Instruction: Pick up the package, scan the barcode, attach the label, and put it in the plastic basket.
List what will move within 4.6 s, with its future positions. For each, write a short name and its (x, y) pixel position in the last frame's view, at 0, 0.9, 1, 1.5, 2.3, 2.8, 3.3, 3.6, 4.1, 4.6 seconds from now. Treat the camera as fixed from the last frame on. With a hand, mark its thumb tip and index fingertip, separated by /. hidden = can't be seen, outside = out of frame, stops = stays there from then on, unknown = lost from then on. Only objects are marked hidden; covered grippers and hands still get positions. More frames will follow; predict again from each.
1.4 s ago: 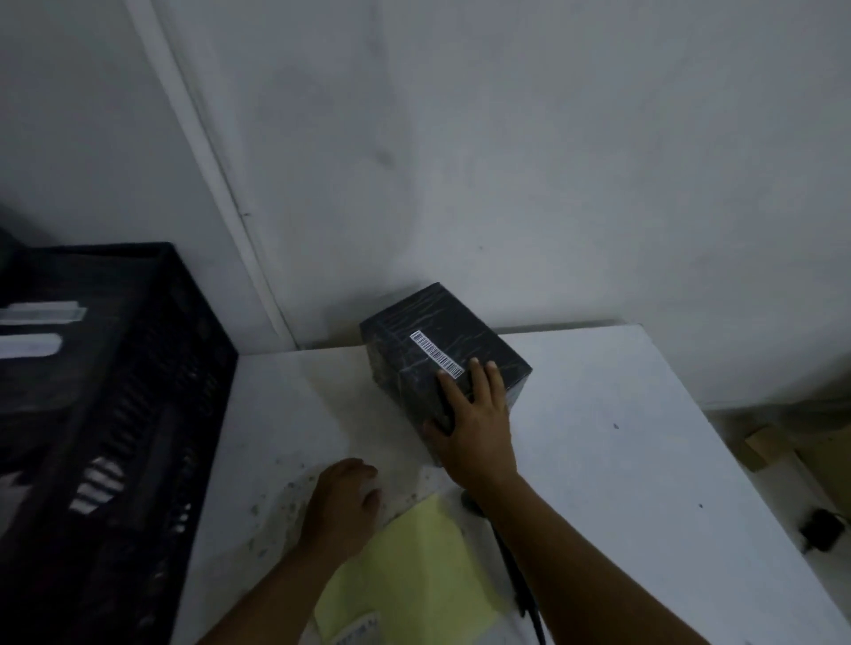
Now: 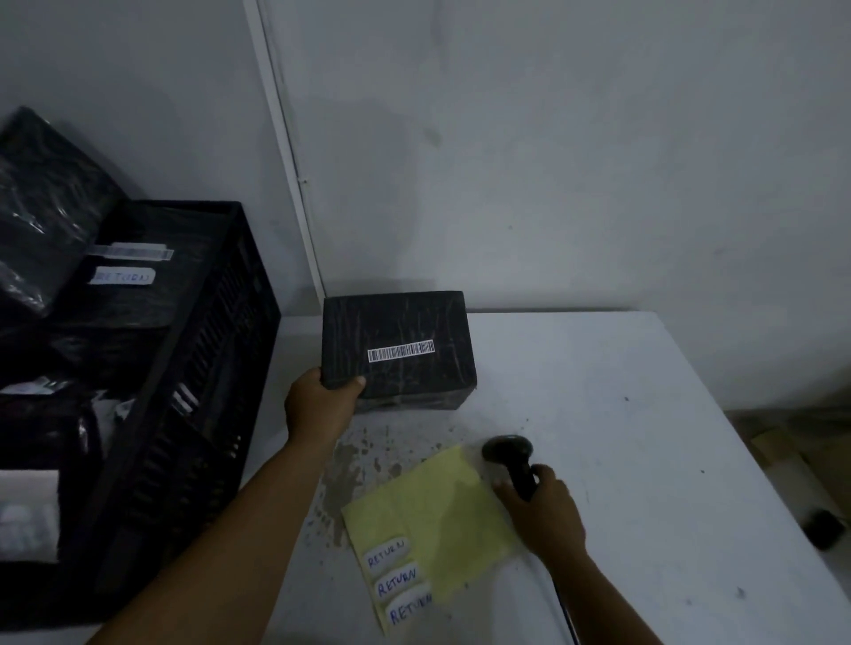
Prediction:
black wrapped box with barcode: (398, 350) (414, 359) (413, 357) (414, 362) (405, 348) stops
black handheld barcode scanner: (517, 468) (480, 465) (477, 469) (484, 477) (544, 470) (543, 470) (548, 492) stops
white RETURN label: (386, 553) (386, 553) (386, 553) (386, 553) (386, 553) (386, 553) (386, 553) (386, 553) (382, 532) (384, 541)
left hand: (362, 376)/(352, 378) (383, 404)/(360, 384) (378, 404)/(366, 384) (371, 404)/(361, 389) (355, 380)/(352, 381) (353, 345)/(343, 356) (356, 520)/(367, 505) (372, 537)/(377, 504) (390, 558)/(380, 495) (389, 556)/(381, 495)
right hand: (496, 481)/(525, 479) (453, 485)/(462, 477) (446, 489)/(459, 499) (452, 499)/(465, 519) (530, 484)/(543, 483) (534, 475)/(551, 478) (435, 527)/(432, 513) (401, 533)/(400, 519) (400, 518)/(405, 531) (400, 532)/(404, 535)

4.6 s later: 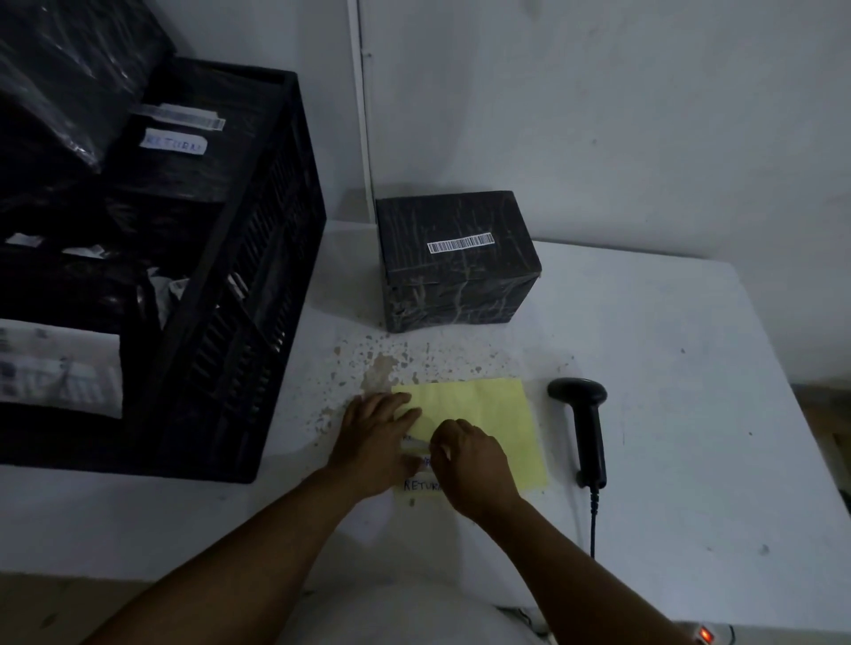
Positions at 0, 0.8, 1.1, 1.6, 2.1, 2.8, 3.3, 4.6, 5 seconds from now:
black wrapped box with barcode: (456, 259) (456, 259) (456, 259) (456, 259) (456, 259) (456, 259) (450, 255) (311, 61) outside
white RETURN label: (418, 447) (451, 388) (461, 331) (458, 214) (447, 217) (448, 220) (450, 217) outside outside
left hand: (421, 460)/(417, 406) (416, 448)/(409, 408) (422, 332)/(416, 329) (440, 213)/(441, 204) (433, 222)/(429, 209) (429, 211)/(418, 208) (413, 230)/(396, 207) (85, 74)/(51, 16) outside
right hand: (435, 441)/(438, 444) (459, 399)/(471, 407) (470, 347)/(480, 351) (472, 215)/(476, 217) (458, 212)/(472, 206) (451, 229)/(499, 195) (480, 229)/(522, 200) (449, 94)/(484, 84) (10, 159)/(84, 130)

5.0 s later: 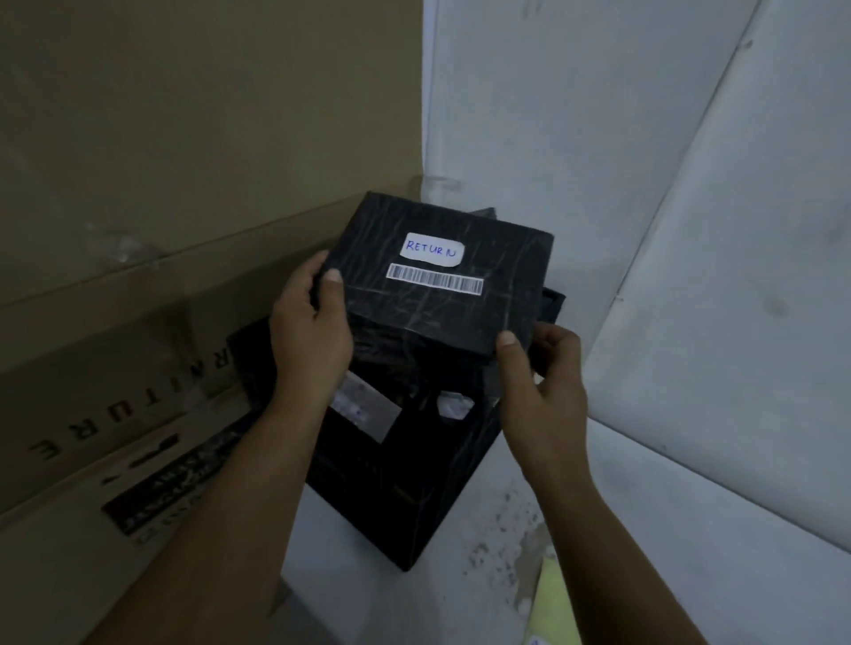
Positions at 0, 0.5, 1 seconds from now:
black wrapped box with barcode: (436, 287) (350, 338) (342, 352)
white RETURN label: (432, 250) (344, 307) (331, 324)
left hand: (329, 268)/(329, 251) (261, 316)/(265, 319) (297, 351)/(285, 334)
right hand: (509, 336)/(525, 328) (366, 392)/(417, 340) (351, 413)/(382, 360)

